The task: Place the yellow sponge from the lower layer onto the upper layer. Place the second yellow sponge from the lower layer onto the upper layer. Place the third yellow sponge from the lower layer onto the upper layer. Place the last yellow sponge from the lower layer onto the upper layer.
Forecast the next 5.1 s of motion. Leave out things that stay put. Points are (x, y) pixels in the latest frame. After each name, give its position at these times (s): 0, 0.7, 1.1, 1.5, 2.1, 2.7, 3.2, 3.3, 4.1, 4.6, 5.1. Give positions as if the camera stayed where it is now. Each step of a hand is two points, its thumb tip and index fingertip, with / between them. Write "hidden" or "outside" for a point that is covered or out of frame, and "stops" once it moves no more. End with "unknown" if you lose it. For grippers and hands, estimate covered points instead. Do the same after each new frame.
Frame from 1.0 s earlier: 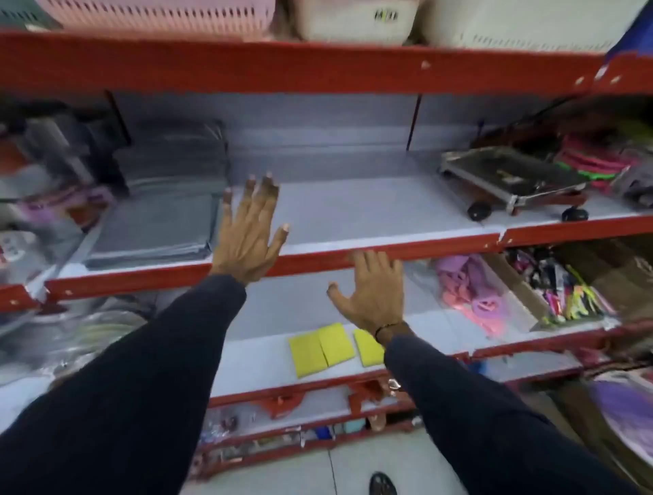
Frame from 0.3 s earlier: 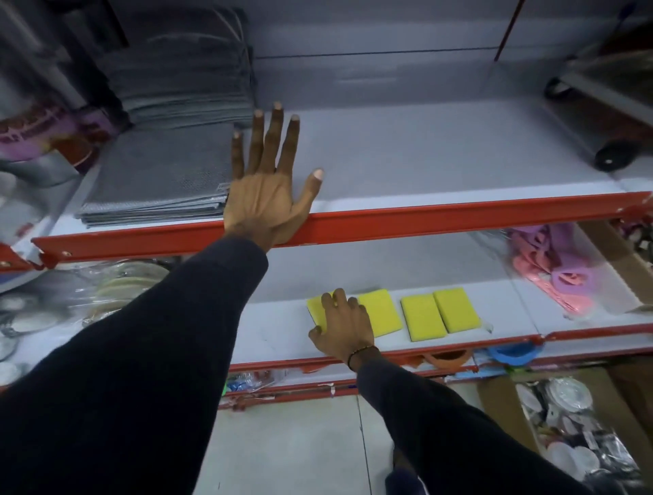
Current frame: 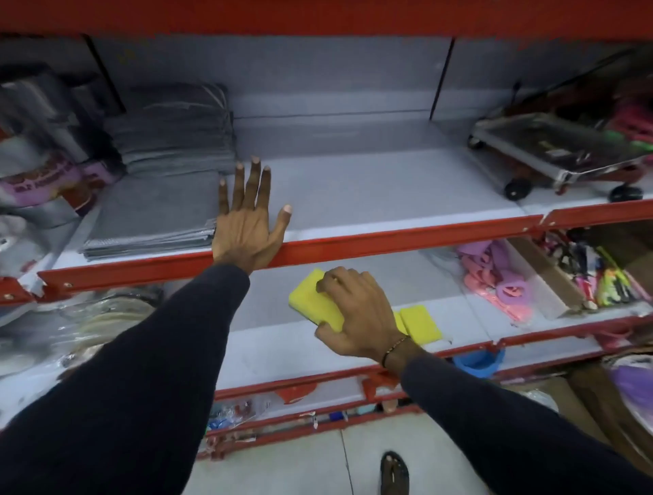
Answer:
yellow sponge: (317, 300) (329, 215) stops
yellow sponge: (352, 330) (352, 330) (344, 326) (329, 321) (374, 212) stops
yellow sponge: (399, 324) (399, 324) (399, 324) (399, 324) (399, 324) (359, 323) (361, 295) (375, 266) (422, 207) stops
yellow sponge: (420, 325) (420, 325) (420, 325) (420, 325) (420, 325) (420, 325) (420, 325) (420, 325) (420, 325) (409, 315) (485, 190)
right hand: (323, 323)/(325, 290) (340, 218)/(357, 228) (334, 347)/(345, 322) (327, 346)/(330, 311) (368, 202)/(389, 198) (342, 349)/(355, 324) (359, 308)/(364, 288) (378, 283)/(384, 256) (427, 281)/(447, 280) (400, 332)/(415, 307) (468, 206)/(492, 192)

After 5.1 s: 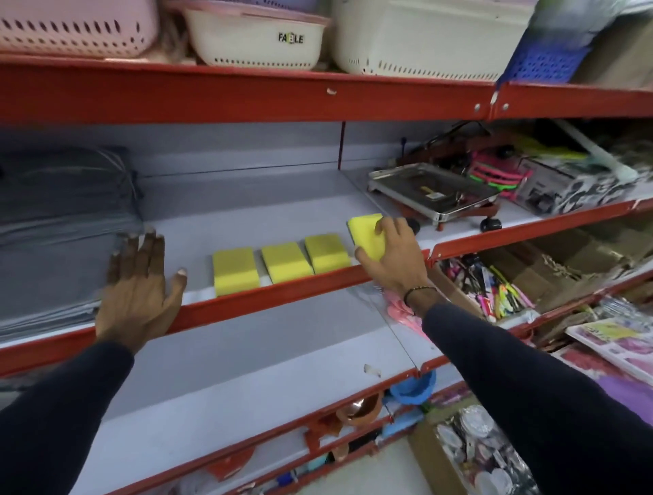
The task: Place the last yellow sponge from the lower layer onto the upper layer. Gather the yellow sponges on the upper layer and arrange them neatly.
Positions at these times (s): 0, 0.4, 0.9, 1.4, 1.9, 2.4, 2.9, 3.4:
yellow sponge: (328, 252) (328, 252) (328, 252) (328, 252) (325, 253) (313, 261) stops
yellow sponge: (368, 236) (360, 246) (367, 249) (367, 249) (367, 249) (367, 249) (363, 248) (345, 255)
left hand: (180, 272)/(156, 239) (177, 271)/(153, 236) (242, 282)/(240, 267) (246, 311)/(245, 285) (245, 314)/(245, 290) (247, 314)/(245, 286) (245, 313)/(247, 282) (256, 319)/(248, 286)
right hand: (359, 250)/(378, 236) (357, 241)/(379, 237) (302, 265)/(278, 260) (301, 276)/(277, 266) (348, 268)/(334, 263) (332, 279)/(318, 273) (383, 263)/(373, 259) (356, 273)/(350, 268)

